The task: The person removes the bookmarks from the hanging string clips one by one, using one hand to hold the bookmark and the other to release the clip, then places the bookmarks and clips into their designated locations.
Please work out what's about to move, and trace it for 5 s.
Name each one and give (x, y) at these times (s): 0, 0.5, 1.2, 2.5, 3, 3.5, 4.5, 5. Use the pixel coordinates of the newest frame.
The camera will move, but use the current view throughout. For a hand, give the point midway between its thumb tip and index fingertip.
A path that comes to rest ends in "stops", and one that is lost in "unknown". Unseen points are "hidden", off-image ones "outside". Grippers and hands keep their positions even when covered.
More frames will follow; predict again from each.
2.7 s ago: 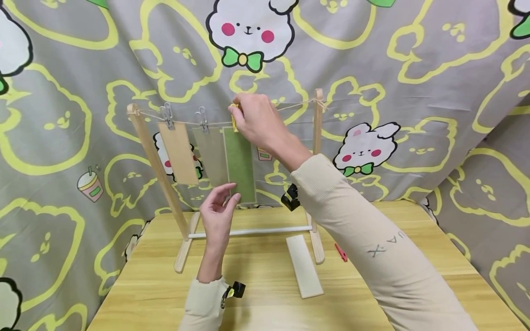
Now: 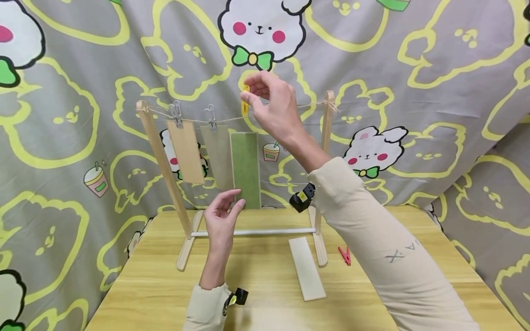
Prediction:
green bookmark: (246, 171) (245, 174) (243, 179) (250, 186) (250, 189) (255, 194) (260, 199) (263, 202)
yellow clip: (246, 101) (264, 108) (280, 129) (296, 168) (306, 181) (326, 195) (340, 203) (349, 203)
left hand: (241, 198) (241, 202) (239, 205) (247, 214) (247, 216) (250, 221) (257, 226) (259, 229)
right hand: (242, 88) (262, 97) (278, 120) (297, 164) (308, 178) (329, 193) (344, 202) (355, 201)

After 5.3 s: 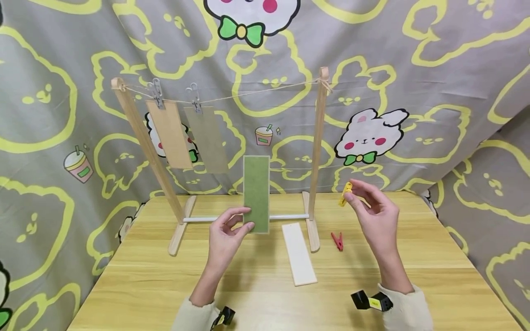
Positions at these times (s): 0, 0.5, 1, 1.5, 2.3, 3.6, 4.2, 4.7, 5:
green bookmark: (257, 194) (266, 199) (263, 207) (262, 214) (267, 227) (269, 250) stops
yellow clip: (345, 193) (346, 197) (348, 201) (352, 203) (354, 215) (358, 229) (359, 234) (358, 239) (357, 240)
left hand: (251, 220) (261, 223) (259, 230) (259, 236) (263, 248) (266, 267) stops
right hand: (352, 190) (351, 191) (350, 195) (354, 198) (357, 209) (359, 223) (361, 230) (361, 234) (360, 236)

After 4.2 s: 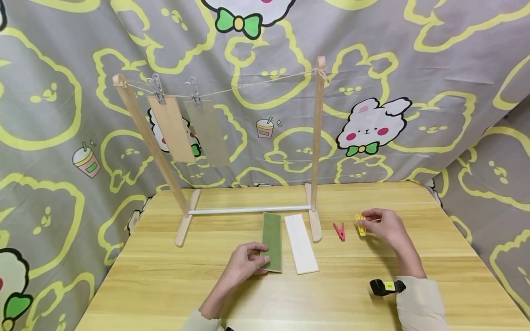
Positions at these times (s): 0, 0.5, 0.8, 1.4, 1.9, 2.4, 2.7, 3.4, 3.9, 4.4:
left hand: (269, 258) (270, 258) (270, 258) (268, 244) (262, 224) (255, 216) (249, 213) (231, 205) (226, 204) (220, 202)
right hand: (363, 221) (363, 225) (361, 228) (361, 227) (363, 219) (362, 209) (360, 208) (357, 204) (355, 205) (349, 204)

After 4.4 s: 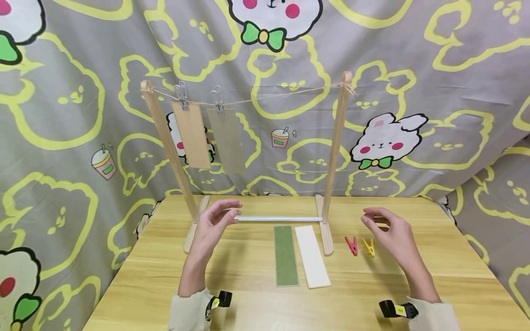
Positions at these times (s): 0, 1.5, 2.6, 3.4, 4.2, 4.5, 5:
left hand: (237, 208) (215, 185) (210, 172) (218, 166) (221, 168) (219, 170) (217, 171)
right hand: (365, 216) (331, 196) (299, 173) (276, 158) (262, 137) (252, 127) (229, 98)

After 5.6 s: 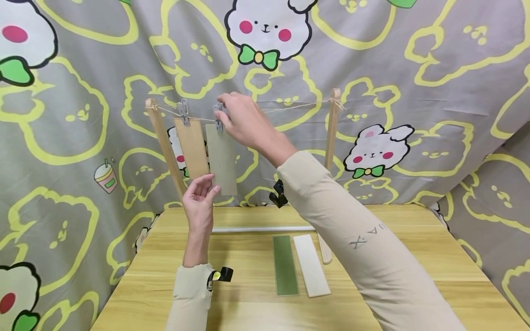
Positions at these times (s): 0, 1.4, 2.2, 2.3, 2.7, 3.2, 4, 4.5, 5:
gray bookmark: (221, 159) (220, 163) (222, 169) (223, 171) (226, 176) (230, 181) (232, 191) (236, 194) (241, 197)
gray clip: (219, 119) (220, 102) (229, 99) (232, 100) (246, 118) (258, 140) (276, 169) (291, 186) (306, 197)
left hand: (215, 182) (213, 184) (215, 191) (216, 193) (219, 198) (222, 204) (224, 215) (227, 217) (233, 220)
right hand: (215, 104) (215, 90) (227, 88) (229, 90) (244, 108) (259, 132) (279, 163) (296, 181) (312, 193)

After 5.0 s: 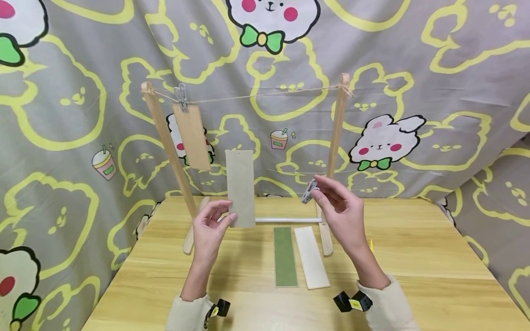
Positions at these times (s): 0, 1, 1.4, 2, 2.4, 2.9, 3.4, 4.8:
gray bookmark: (241, 188) (256, 196) (264, 200) (270, 204) (270, 205) (269, 212) (260, 218) (257, 247)
gray clip: (309, 191) (326, 200) (340, 204) (346, 208) (350, 212) (367, 216) (376, 221) (388, 240)
left hand: (232, 212) (247, 217) (254, 219) (261, 223) (261, 224) (260, 229) (252, 236) (248, 261)
right hand: (315, 187) (333, 197) (346, 201) (350, 204) (352, 206) (366, 209) (376, 214) (391, 231)

